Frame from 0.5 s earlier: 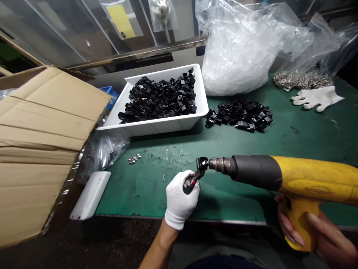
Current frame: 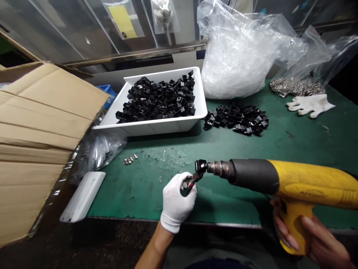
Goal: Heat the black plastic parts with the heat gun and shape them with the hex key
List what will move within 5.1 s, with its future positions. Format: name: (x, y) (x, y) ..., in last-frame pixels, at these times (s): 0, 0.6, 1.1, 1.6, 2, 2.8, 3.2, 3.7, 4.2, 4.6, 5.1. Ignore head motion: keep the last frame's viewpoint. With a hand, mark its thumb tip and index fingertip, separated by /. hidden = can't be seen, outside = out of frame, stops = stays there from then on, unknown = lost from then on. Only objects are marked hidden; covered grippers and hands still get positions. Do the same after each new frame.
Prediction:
yellow and black heat gun: (294, 184) (292, 182) (293, 183) (292, 182) (293, 181) (286, 183) (284, 182) (283, 182) stops
red and black pliers: (191, 182) (192, 183) (192, 183) (191, 184) (189, 191) (182, 201) stops
small black plastic part: (201, 166) (203, 166) (202, 166) (201, 166) (202, 175) (191, 192) (192, 194) stops
left hand: (192, 184)/(193, 180) (191, 185)/(194, 180) (191, 185)/(193, 180) (192, 185)/(193, 180) (196, 198)/(198, 196) (174, 199)/(190, 214) (175, 199)/(190, 214) (176, 197)/(188, 219) (174, 194)/(187, 215) (174, 196)/(185, 215) (175, 198)/(187, 214)

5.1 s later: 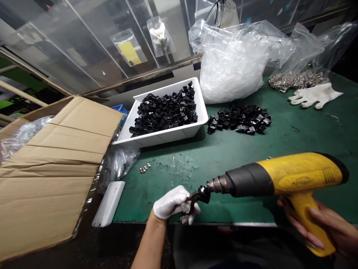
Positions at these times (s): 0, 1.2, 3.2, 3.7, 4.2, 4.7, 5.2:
yellow and black heat gun: (285, 176) (287, 176) outside outside stops
red and black pliers: (192, 201) (194, 201) hidden hidden (211, 225) (214, 229) (215, 234)
small black plastic part: (204, 194) (206, 194) hidden hidden (212, 204) (220, 210) (223, 213)
metal hex key: hidden hidden (263, 177) (263, 177) (252, 179) (249, 182) (229, 204)
right hand: (306, 207)/(282, 204) (307, 208)/(282, 204) outside (350, 178)/(356, 167) (260, 185)/(262, 187) (256, 193)/(251, 190) (237, 215)/(236, 224)

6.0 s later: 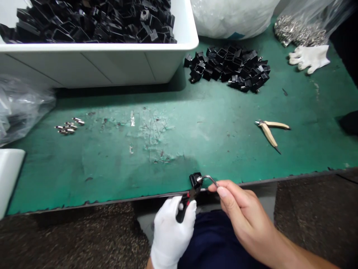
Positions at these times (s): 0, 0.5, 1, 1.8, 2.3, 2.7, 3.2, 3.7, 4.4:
metal hex key: (211, 179) (211, 180) (211, 181) (212, 181) (216, 179) (216, 176) (216, 175) (215, 176) (216, 172)
right hand: (220, 192)/(210, 194) (218, 197)/(207, 190) (218, 199)/(208, 190) (219, 198)/(209, 192) (225, 190)/(220, 203) (224, 183)/(228, 202) (222, 179)/(240, 199) (223, 179)/(225, 196) (223, 173)/(221, 189)

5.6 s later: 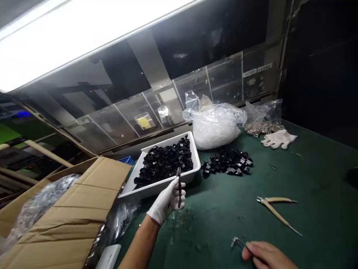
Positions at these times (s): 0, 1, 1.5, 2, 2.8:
red and black pliers: (180, 188) (220, 245) (224, 242) (220, 243) (220, 261)
metal hex key: hidden (247, 236) (253, 239) (254, 239) (243, 212)
left hand: (179, 176)/(185, 185) (207, 251)/(213, 233) (209, 244)/(215, 232) (206, 248)/(209, 235) outside/(224, 265)

